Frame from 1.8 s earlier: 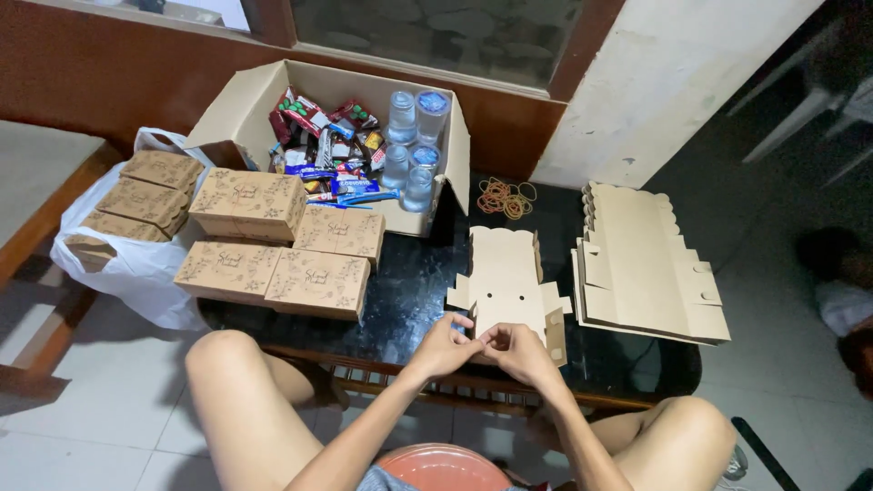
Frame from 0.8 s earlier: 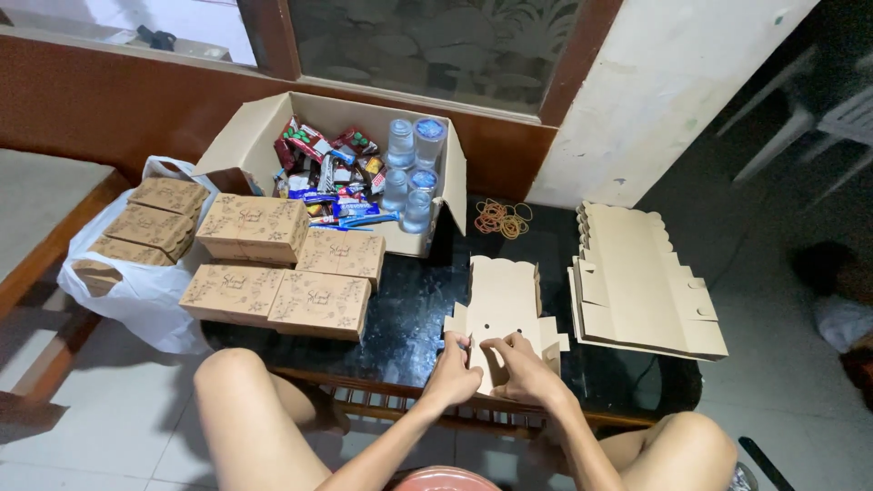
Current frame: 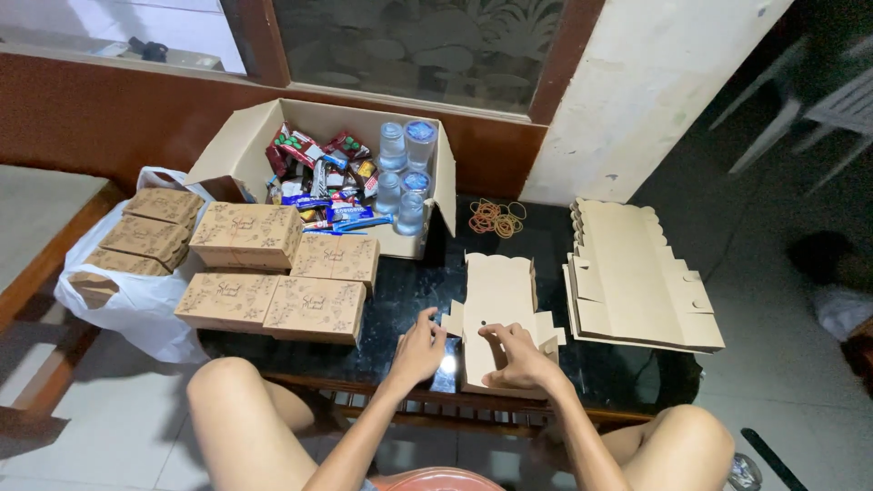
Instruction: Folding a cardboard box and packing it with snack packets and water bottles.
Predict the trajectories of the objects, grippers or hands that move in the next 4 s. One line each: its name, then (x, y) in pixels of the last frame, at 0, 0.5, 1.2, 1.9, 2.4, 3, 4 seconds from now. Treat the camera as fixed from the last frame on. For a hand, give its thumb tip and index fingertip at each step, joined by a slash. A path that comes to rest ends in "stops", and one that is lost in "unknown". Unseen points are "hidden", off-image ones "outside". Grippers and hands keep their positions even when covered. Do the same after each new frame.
left hand: (442, 328)/(436, 311) (451, 345)/(462, 334) (452, 345)/(464, 327) (448, 346)/(457, 341) (447, 344)/(461, 331) (456, 348)/(464, 348) (473, 341)/(459, 336)
right hand: (484, 384)/(481, 335) (479, 384)/(481, 329) (480, 385)/(474, 340) (477, 385)/(475, 338) (477, 387)/(475, 341) (475, 389)/(475, 340) (580, 334)/(565, 316)

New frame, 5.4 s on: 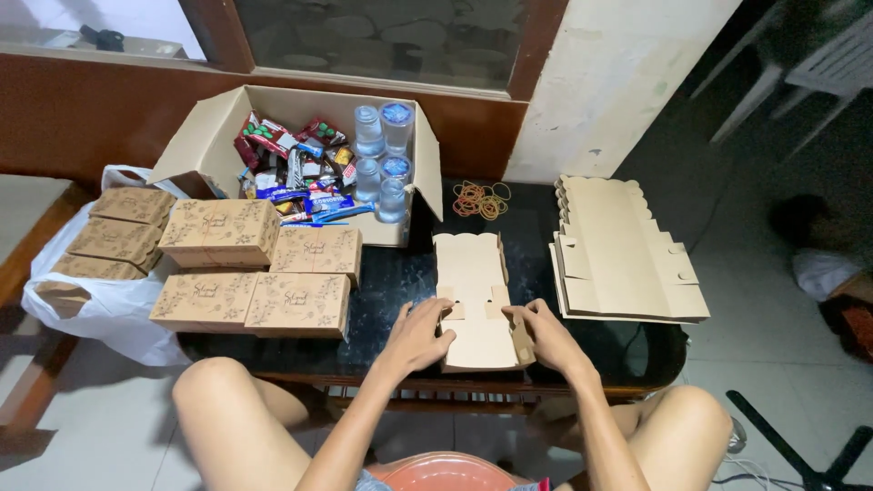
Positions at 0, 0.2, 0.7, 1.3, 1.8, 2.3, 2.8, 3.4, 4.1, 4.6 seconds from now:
right hand: (520, 345)/(505, 315) (521, 334)/(508, 318) (518, 339)/(511, 312) (511, 314)/(508, 291) (520, 334)/(510, 308) (517, 332)/(505, 303) (515, 321)/(505, 289) (519, 299)/(504, 291) (513, 304)/(499, 291) (507, 309)/(502, 289)

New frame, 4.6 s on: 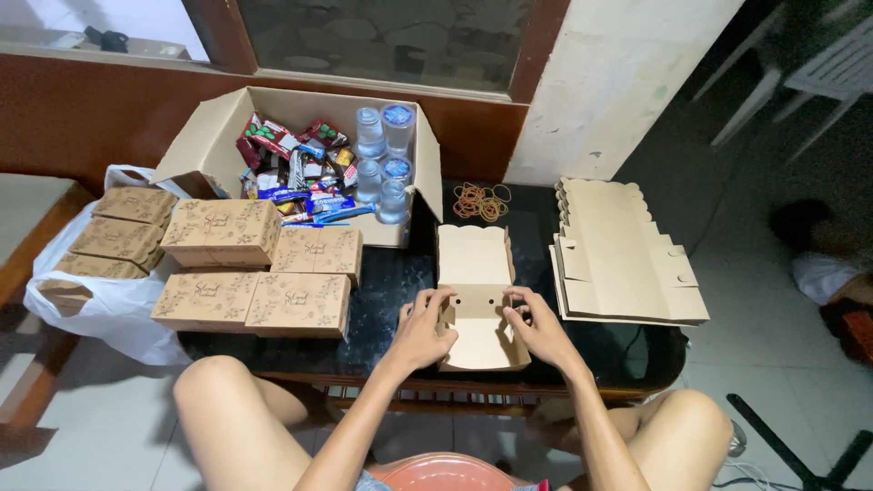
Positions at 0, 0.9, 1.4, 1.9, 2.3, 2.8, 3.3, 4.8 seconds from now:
brown cardboard snack box: (477, 300) (481, 304) (480, 308) (478, 321) (479, 324) (481, 323) (475, 308) (435, 311)
left hand: (451, 337)/(456, 295) (464, 326)/(458, 289) (456, 320)/(461, 296) (449, 318)/(456, 304) (450, 318)/(454, 308) (441, 320)/(455, 308) (439, 313)/(444, 299) (471, 320)/(470, 324)
right hand: (506, 311)/(502, 290) (500, 314)/(505, 289) (502, 315)/(508, 290) (501, 318)/(505, 305) (504, 319)/(507, 310) (520, 320)/(510, 307) (507, 318)/(514, 321) (470, 323)/(476, 326)

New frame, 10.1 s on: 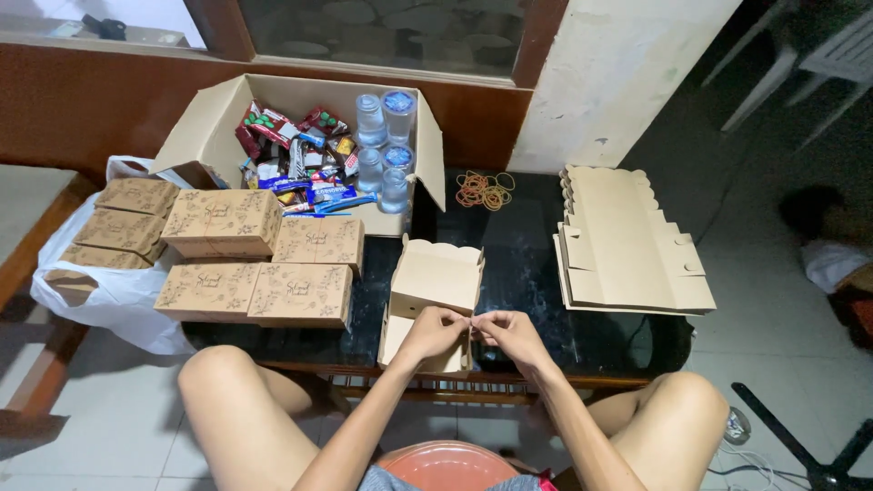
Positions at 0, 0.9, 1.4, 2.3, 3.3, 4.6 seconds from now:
brown cardboard snack box: (432, 306) (444, 301) (468, 295) (498, 296) (518, 305) (520, 304)
left hand: (470, 324)/(472, 326) (473, 336)/(478, 323) (442, 295)/(443, 304) (471, 322)/(455, 306) (482, 328)/(475, 326) (477, 323)/(478, 328)
right hand: (474, 325)/(470, 320) (480, 325)/(485, 327) (503, 321)/(507, 319) (495, 304)/(499, 309) (484, 321)/(478, 326) (486, 318)/(482, 323)

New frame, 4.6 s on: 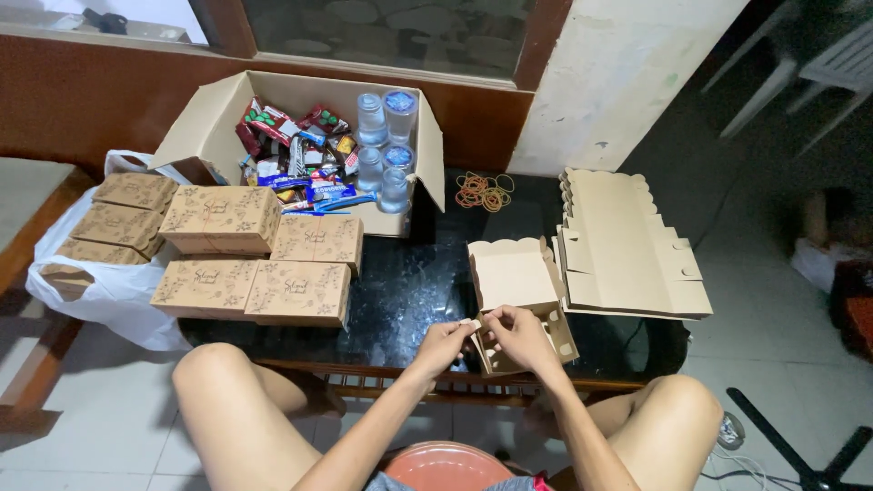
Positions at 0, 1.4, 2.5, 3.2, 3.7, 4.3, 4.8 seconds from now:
right hand: (485, 320)/(481, 324) (482, 321)/(478, 324) (485, 327)/(477, 328) (482, 329)/(479, 329) (487, 331)/(482, 331) (484, 334)/(477, 341) (479, 339)/(475, 336)

